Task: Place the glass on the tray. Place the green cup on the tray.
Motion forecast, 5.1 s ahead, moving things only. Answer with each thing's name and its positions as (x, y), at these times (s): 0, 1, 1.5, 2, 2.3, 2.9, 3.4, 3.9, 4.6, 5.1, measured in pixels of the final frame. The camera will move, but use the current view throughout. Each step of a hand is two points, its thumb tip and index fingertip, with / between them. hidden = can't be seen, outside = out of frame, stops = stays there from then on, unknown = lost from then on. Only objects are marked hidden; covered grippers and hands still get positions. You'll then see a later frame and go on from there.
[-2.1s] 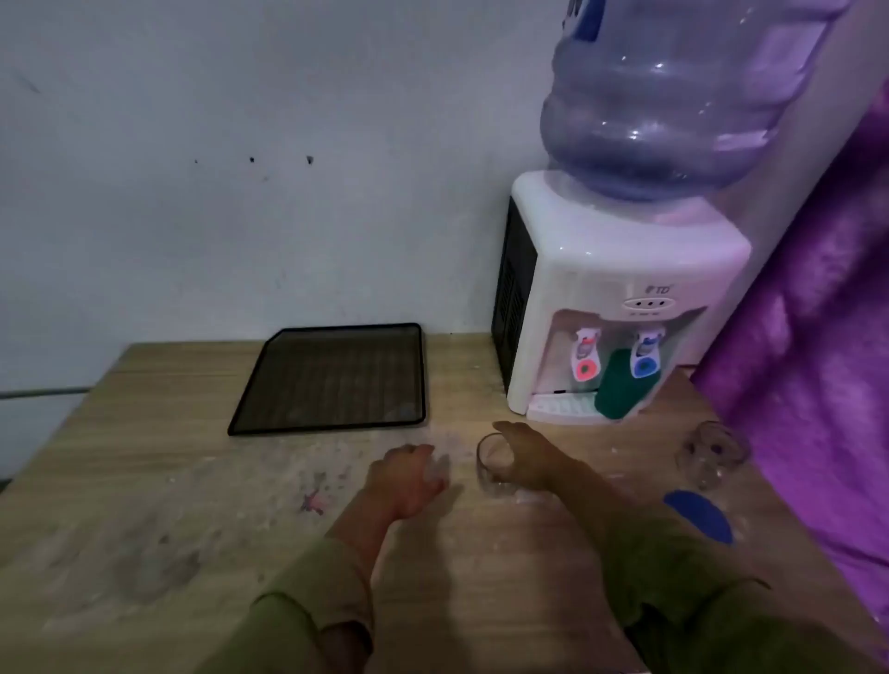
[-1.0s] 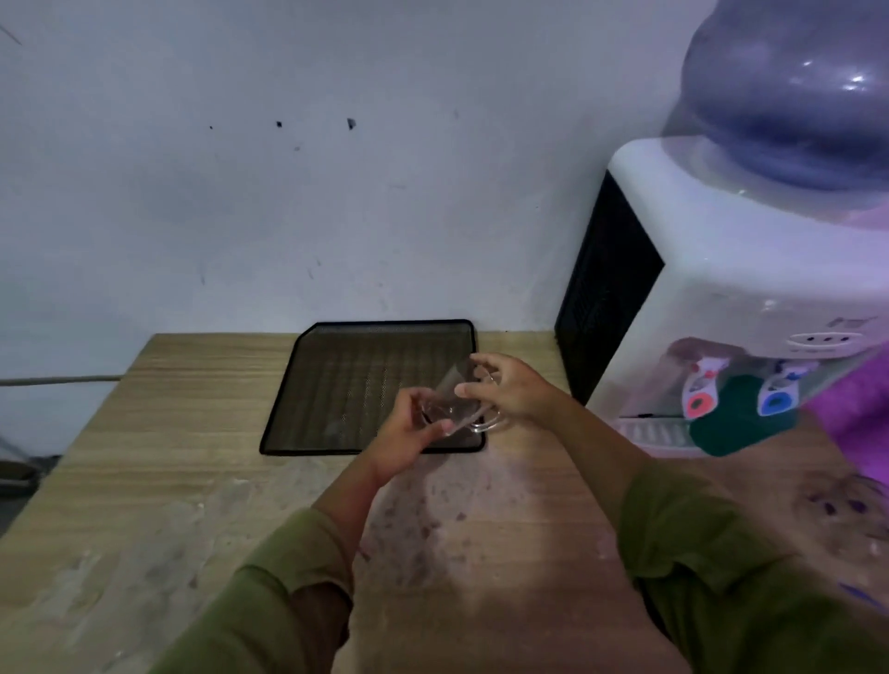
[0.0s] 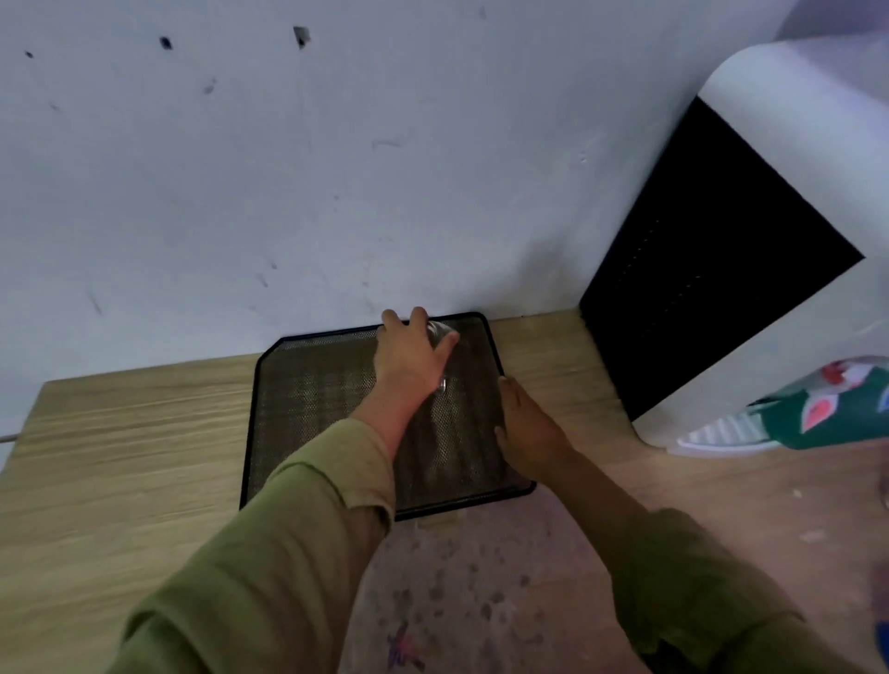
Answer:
clear glass mug: (436, 350) (468, 344) (460, 353) stops
green plastic cup: (833, 414) (833, 414) (833, 414) (842, 408) (840, 404) (807, 469) (550, 459) (476, 445) (480, 434) (480, 434)
left hand: (454, 330)/(422, 320) (489, 335)/(448, 319) (608, 424)/(568, 382) (658, 533)/(613, 464) (652, 533)/(606, 459) (645, 540)/(594, 496) (427, 518)/(402, 489) (410, 533)/(390, 498) (428, 524)/(397, 492) (655, 654)/(601, 588)
right hand: (497, 427)/(503, 376) (533, 438)/(542, 389) (697, 471)/(703, 456) (786, 431)/(856, 420) (795, 425)/(849, 414) (769, 482)/(818, 493) (549, 508)/(593, 452) (465, 461)/(485, 389) (525, 499)/(561, 412) (820, 601)/(830, 556)

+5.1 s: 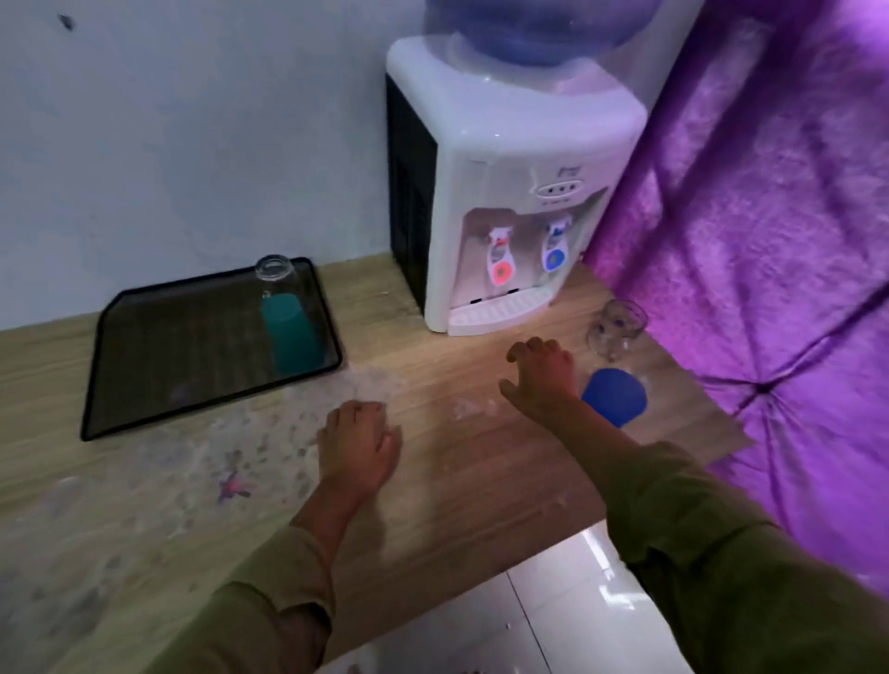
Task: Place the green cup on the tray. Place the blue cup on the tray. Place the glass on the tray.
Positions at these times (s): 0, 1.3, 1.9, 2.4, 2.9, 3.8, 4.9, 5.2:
blue plastic cup: (614, 397) (328, 390) (196, 348) stops
glass mug with blue dots: (615, 329) (615, 329) (615, 329) (615, 329) (615, 329) (617, 330) (510, 347) (433, 336)
left hand: (395, 427)/(379, 412) (298, 385)/(295, 387) (201, 341)/(162, 319) (205, 347)/(166, 315) (296, 321)/(272, 299) (607, 337)/(611, 308) (504, 348)/(494, 319) (422, 350)/(410, 336)
right hand: (500, 378)/(512, 355) (327, 389)/(349, 354) (317, 391)/(331, 341) (321, 397)/(334, 343) (406, 379)/(416, 343) (617, 394)/(638, 368) (506, 366)/(523, 339) (431, 355)/(430, 340)

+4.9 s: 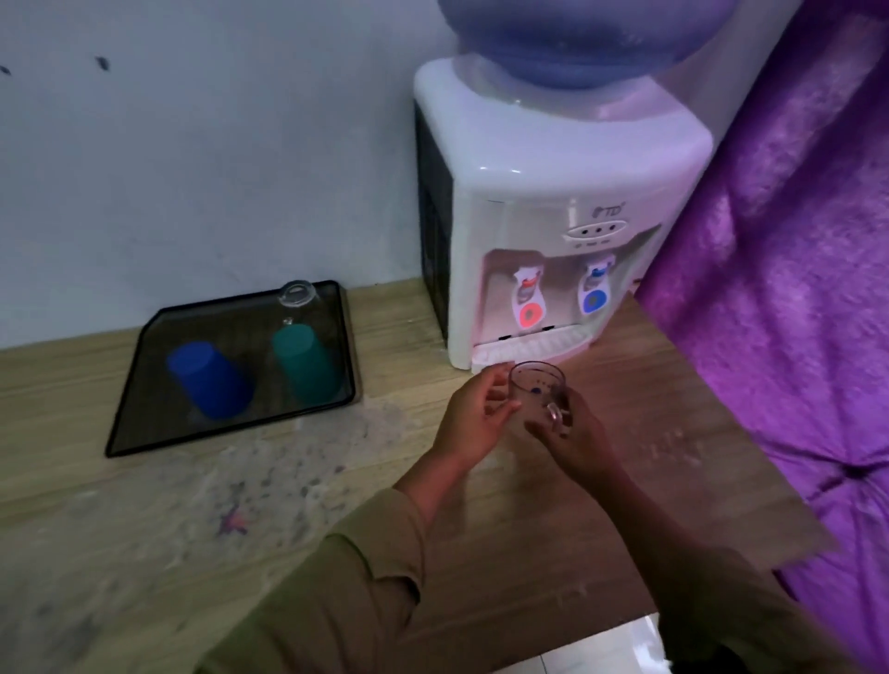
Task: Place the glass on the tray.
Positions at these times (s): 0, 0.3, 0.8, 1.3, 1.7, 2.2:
glass mug with blue dots: (536, 393) (455, 376) (321, 317) (235, 313) (245, 320) (252, 319)
left hand: (522, 403)/(514, 367) (427, 400)/(419, 380) (278, 319)/(263, 296) (224, 298)/(194, 270) (240, 310)/(214, 285) (248, 305)/(224, 282)
right hand: (524, 423)/(548, 390) (437, 407)/(436, 390) (354, 381)/(379, 356) (368, 410)/(388, 362) stops

